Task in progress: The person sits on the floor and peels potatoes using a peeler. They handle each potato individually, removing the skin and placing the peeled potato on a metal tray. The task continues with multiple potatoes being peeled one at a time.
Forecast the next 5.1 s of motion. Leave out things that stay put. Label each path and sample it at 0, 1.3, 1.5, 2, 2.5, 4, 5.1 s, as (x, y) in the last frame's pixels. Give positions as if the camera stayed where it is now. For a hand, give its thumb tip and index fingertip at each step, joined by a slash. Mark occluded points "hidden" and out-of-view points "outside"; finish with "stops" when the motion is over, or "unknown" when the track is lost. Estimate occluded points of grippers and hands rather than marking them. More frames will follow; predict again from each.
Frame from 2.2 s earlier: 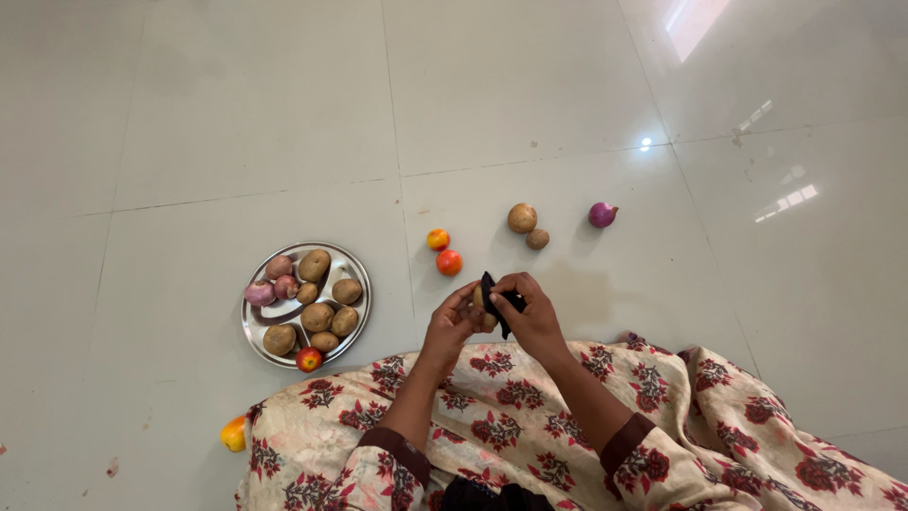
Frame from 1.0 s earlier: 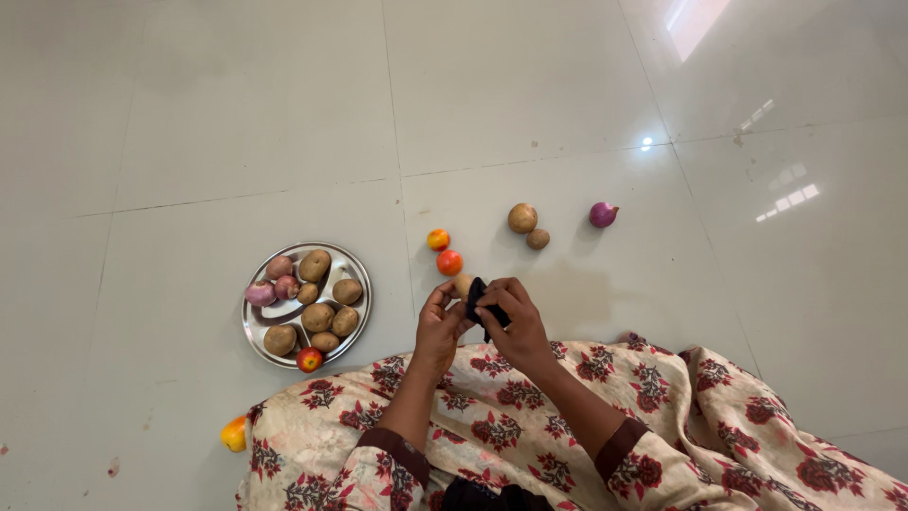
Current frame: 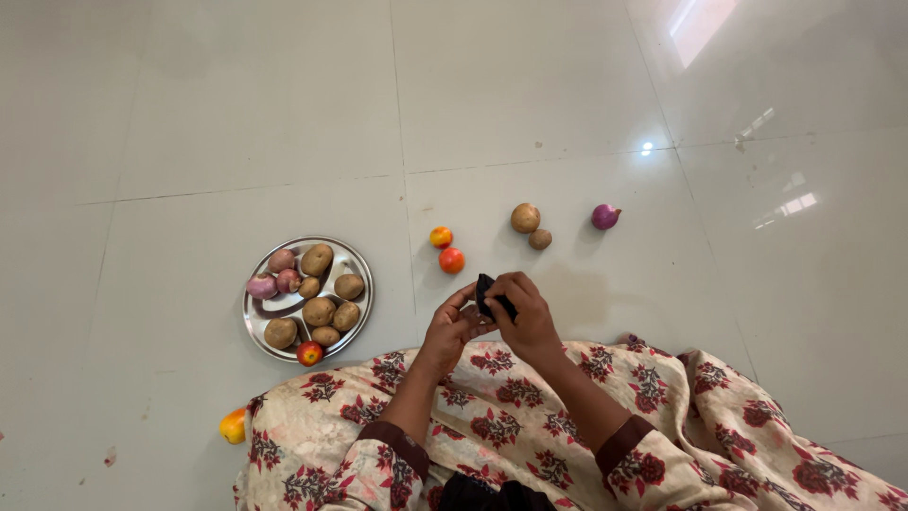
black scrubbing cloth: (492, 298) (564, 290) (547, 292) (530, 292) (552, 289) (499, 338) (518, 292)
oval brown potato: (480, 307) (477, 253) (465, 248) (449, 245) (474, 235) (518, 242) (518, 242)
large brown potato: (316, 260) (316, 260) (316, 260) (316, 260) (316, 260) (328, 254) (476, 306)
left hand: (479, 312)/(483, 284) (484, 266)/(472, 238) (470, 258)/(458, 233) (450, 260)/(440, 231) (485, 268)/(470, 228) (335, 270)/(318, 246) (462, 301)/(474, 300)
right hand: (491, 301)/(492, 294) (573, 280)/(577, 280) (556, 281)/(559, 283) (539, 283)/(543, 284) (561, 282)/(566, 282) (496, 348)/(496, 327) (514, 289)/(515, 282)

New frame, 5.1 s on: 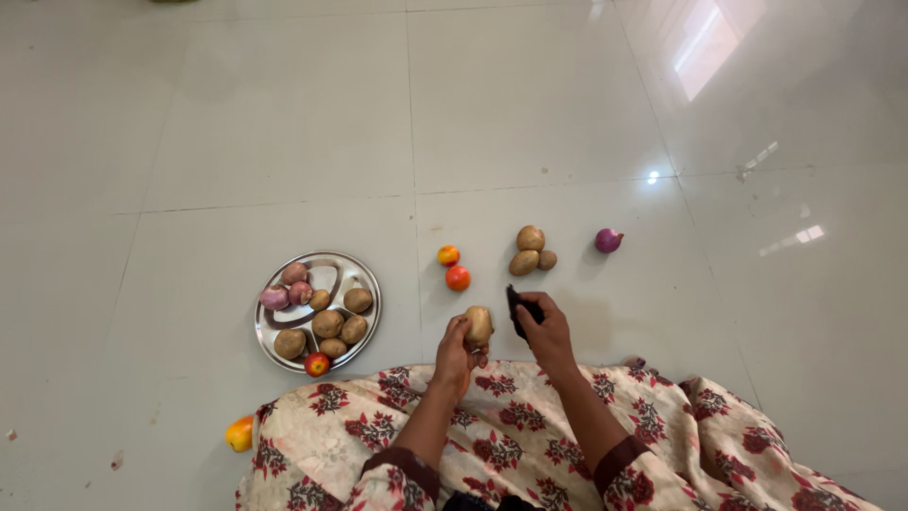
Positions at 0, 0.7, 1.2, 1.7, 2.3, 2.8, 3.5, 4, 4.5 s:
black scrubbing cloth: (521, 311) (483, 321) (492, 314) (496, 315) (489, 315) (487, 314) (507, 313) (485, 314) (511, 313)
large brown potato: (478, 325) (472, 326) (477, 327) (484, 327) (478, 316) (475, 319) (495, 342) (475, 317) (498, 339)
left hand: (465, 318)/(477, 317) (479, 326)/(477, 307) (475, 318)/(480, 307) (478, 319)/(487, 305) (473, 313)/(478, 300) (472, 315)/(476, 306) (491, 333)/(493, 317) (468, 313)/(473, 306) (489, 328)/(492, 317)
right hand: (517, 308)/(518, 300) (482, 332)/(484, 320) (490, 324)/(492, 313) (494, 321)/(496, 313) (489, 328)/(489, 320) (486, 327)/(487, 319) (502, 315)/(505, 307) (485, 332)/(485, 323) (504, 313)/(509, 309)

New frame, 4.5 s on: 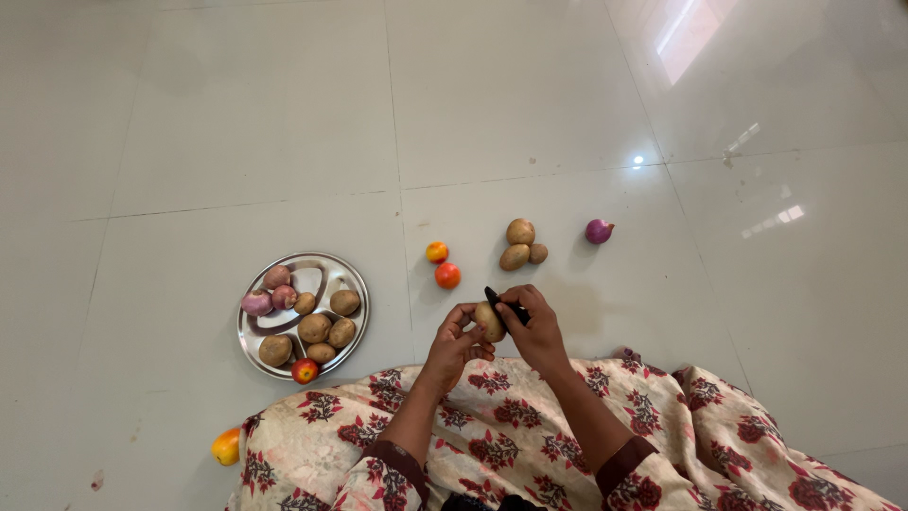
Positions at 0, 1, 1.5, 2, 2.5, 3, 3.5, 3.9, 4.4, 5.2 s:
black scrubbing cloth: (504, 307) (495, 309) (480, 310) (496, 307) (494, 305) (487, 308) (478, 311) (497, 306) (481, 311) (473, 311)
large brown potato: (488, 321) (482, 319) (470, 301) (482, 318) (479, 319) (476, 315) (463, 303) (482, 316) (465, 306) (461, 304)
left hand: (483, 322)/(485, 312) (481, 322)/(482, 310) (461, 309)/(466, 302) (478, 321)/(477, 309) (476, 320)/(476, 310) (475, 320)/(475, 307) (459, 310)/(459, 303) (480, 321)/(478, 307) (462, 312)/(465, 306) (452, 310)/(457, 305)
right hand: (498, 306)/(503, 303) (491, 312)/(495, 305) (480, 326)/(480, 318) (492, 311)/(495, 304) (489, 309)/(493, 302) (485, 316)/(489, 307) (475, 328)/(478, 319) (492, 307)/(497, 304) (478, 323)/(480, 314) (473, 328)/(474, 320)

